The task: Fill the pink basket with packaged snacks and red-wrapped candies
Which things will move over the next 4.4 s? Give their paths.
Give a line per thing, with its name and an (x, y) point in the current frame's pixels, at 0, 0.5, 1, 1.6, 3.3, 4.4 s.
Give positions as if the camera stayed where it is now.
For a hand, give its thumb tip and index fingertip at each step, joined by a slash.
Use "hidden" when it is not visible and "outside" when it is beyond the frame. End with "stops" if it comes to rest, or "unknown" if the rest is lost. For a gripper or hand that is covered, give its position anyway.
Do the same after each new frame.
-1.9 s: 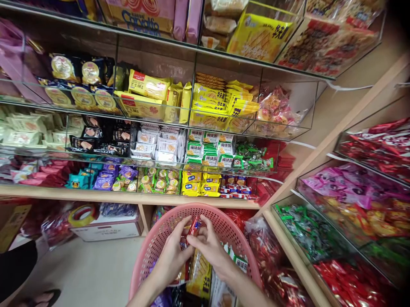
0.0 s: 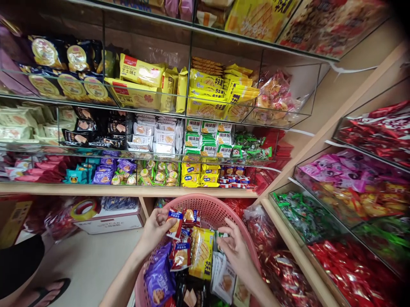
left hand: (177, 218)/(169, 212) (172, 215)/(170, 208) (172, 225)/(173, 217) (174, 225)/(175, 219) unknown
right hand: (221, 236)/(225, 220) (231, 237)/(234, 224) (228, 237)/(229, 226) (235, 233)/(234, 223) (221, 171)/(223, 171) (245, 185)/(245, 184)

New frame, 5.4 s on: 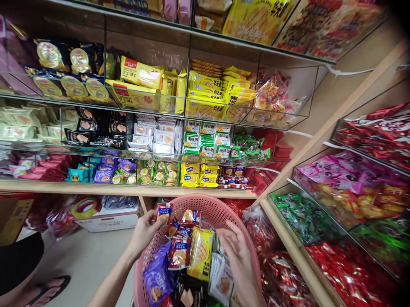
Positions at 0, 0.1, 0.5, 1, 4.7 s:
small red and blue biscuit packet: (164, 213) (170, 218) (173, 222) (174, 222) (175, 218)
left hand: (167, 214)/(166, 216) (170, 216)/(168, 218) (172, 223)/(170, 224) (172, 224)/(170, 222) (171, 215)/(171, 213)
right hand: (223, 234)/(228, 221) (227, 235)/(232, 222) (231, 234)/(237, 222) (230, 230)/(232, 221) (237, 178)/(240, 181)

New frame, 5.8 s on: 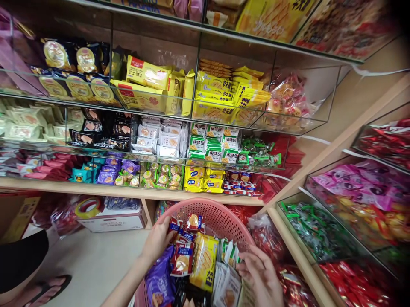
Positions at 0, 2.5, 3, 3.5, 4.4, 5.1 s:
small red and blue biscuit packet: hidden hidden hidden (244, 202) (171, 225) (178, 229)
right hand: (248, 256)/(250, 247) (233, 170)/(236, 170) (238, 176)/(244, 172) (240, 208)/(252, 196) (228, 259)/(237, 241) (198, 236)/(192, 212)

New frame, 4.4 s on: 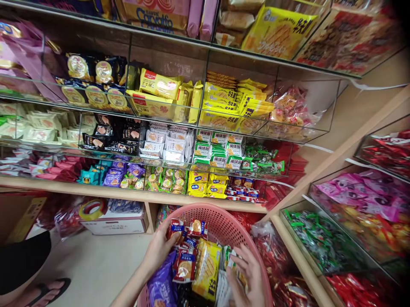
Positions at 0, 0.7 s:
right hand: (232, 266)/(242, 248) (201, 242)/(196, 217)

